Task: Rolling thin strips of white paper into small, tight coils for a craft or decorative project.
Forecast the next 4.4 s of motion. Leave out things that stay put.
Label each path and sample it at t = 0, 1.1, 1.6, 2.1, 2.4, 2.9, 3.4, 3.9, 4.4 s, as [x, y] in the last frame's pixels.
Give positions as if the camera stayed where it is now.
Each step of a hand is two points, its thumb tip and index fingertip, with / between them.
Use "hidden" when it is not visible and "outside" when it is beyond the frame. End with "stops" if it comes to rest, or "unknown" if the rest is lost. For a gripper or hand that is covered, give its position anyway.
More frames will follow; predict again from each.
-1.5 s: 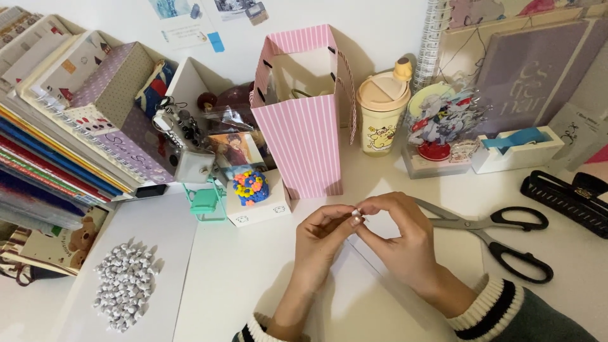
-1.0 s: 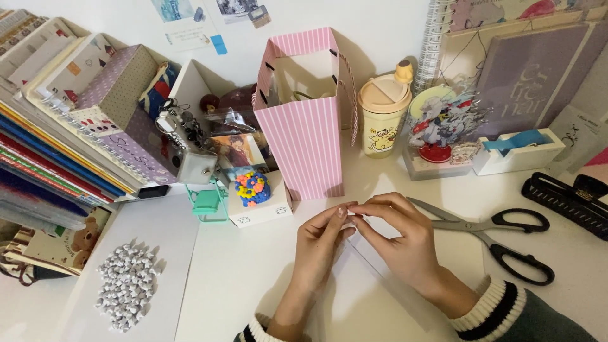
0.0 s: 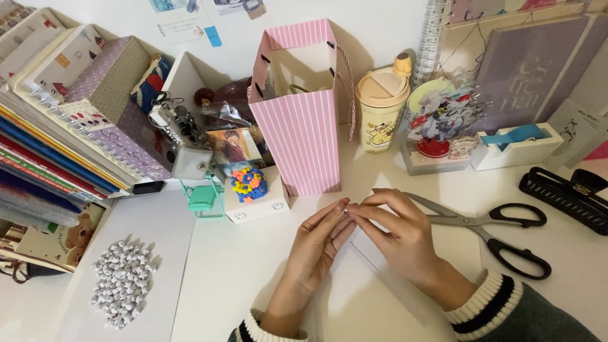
small folded white paper star: [346, 209] [347, 208] [349, 209] [351, 206] [349, 205] [348, 208] [352, 207] [347, 203] [226, 235]
left hand: [341, 209]/[348, 200] [344, 207]/[345, 198] [349, 211]/[348, 201] [348, 208]/[349, 198] [348, 208]/[347, 195] [344, 212]/[344, 199] [344, 218]/[347, 201] [339, 212]/[342, 196] [220, 239]/[216, 226]
right hand: [354, 211]/[351, 205] [357, 210]/[354, 209] [358, 213]/[355, 210] [358, 209]/[356, 206] [357, 209]/[354, 203] [352, 211]/[353, 209] [366, 205]/[367, 204] [361, 206]/[362, 203] [367, 199]/[367, 188]

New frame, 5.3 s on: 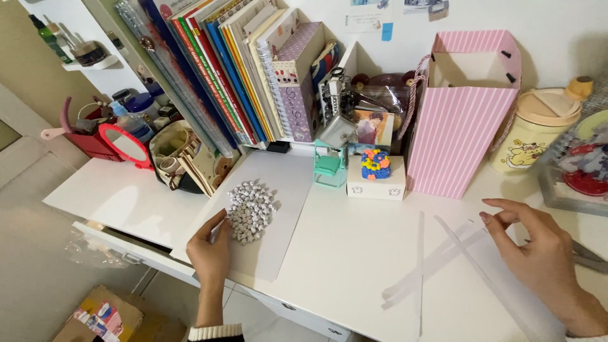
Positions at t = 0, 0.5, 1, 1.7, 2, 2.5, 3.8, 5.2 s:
thin white paper strip: [421, 273] [421, 273] [421, 273] [421, 273] [435, 282] [450, 279] [448, 289] [445, 290]
left hand: [225, 224]/[225, 212] [225, 226]/[221, 213] [328, 273]/[331, 257] [375, 320]/[391, 312] [393, 317]/[398, 305] [459, 251]/[461, 246] [446, 244]/[452, 234] [451, 244]/[459, 234]
right hand: [491, 218]/[490, 204] [493, 217]/[490, 203] [454, 264]/[448, 256] outside [468, 325]/[467, 320] [472, 235]/[462, 227] [466, 237]/[456, 235] [465, 244]/[456, 242]

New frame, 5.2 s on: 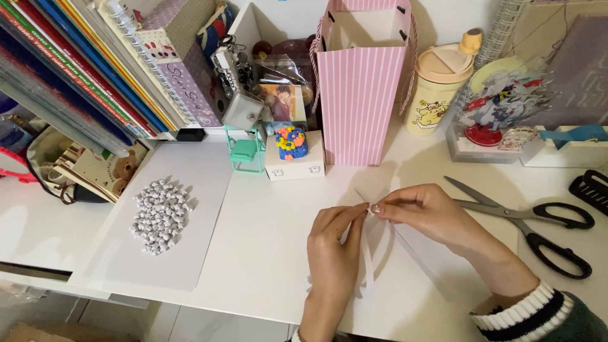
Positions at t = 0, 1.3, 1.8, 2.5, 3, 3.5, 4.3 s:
thin white paper strip: [368, 256] [367, 267] [352, 266] [378, 251] [383, 242] [405, 223] [395, 201]
left hand: [361, 215]/[367, 203] [367, 219]/[371, 207] [363, 212]/[362, 220] [349, 209]/[358, 216] [352, 211]/[362, 220] [360, 218]/[362, 215] [358, 217]/[355, 203]
right hand: [376, 211]/[370, 210] [377, 203]/[372, 206] [369, 215]/[373, 215] [367, 216]/[360, 210] [370, 208]/[366, 201] stops

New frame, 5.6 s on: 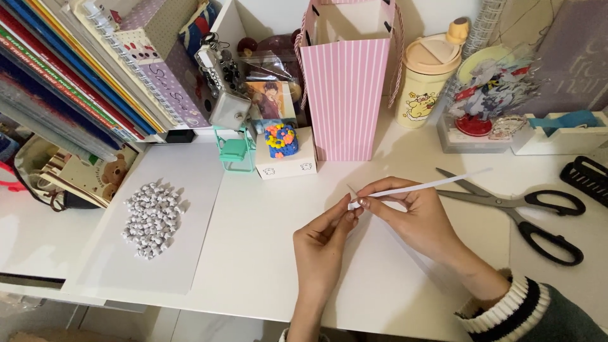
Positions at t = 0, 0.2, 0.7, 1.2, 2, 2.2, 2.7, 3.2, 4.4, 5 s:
thin white paper strip: [418, 187] [413, 188] [411, 185] [399, 198] [388, 205] [386, 206] [399, 197] [396, 196] [402, 189] [405, 198]
left hand: [350, 217]/[349, 197] [350, 216]/[348, 198] [351, 216]/[353, 206] [347, 211]/[350, 203] [338, 211]/[340, 203] [337, 214]/[340, 200] [345, 215]/[343, 198] stops

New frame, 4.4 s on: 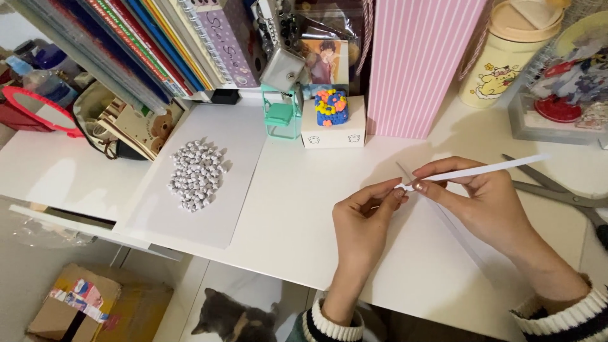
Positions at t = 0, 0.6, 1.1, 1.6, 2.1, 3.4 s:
thin white paper strip: [470, 171] [473, 181] [459, 188] [470, 184] [466, 191] [457, 178]

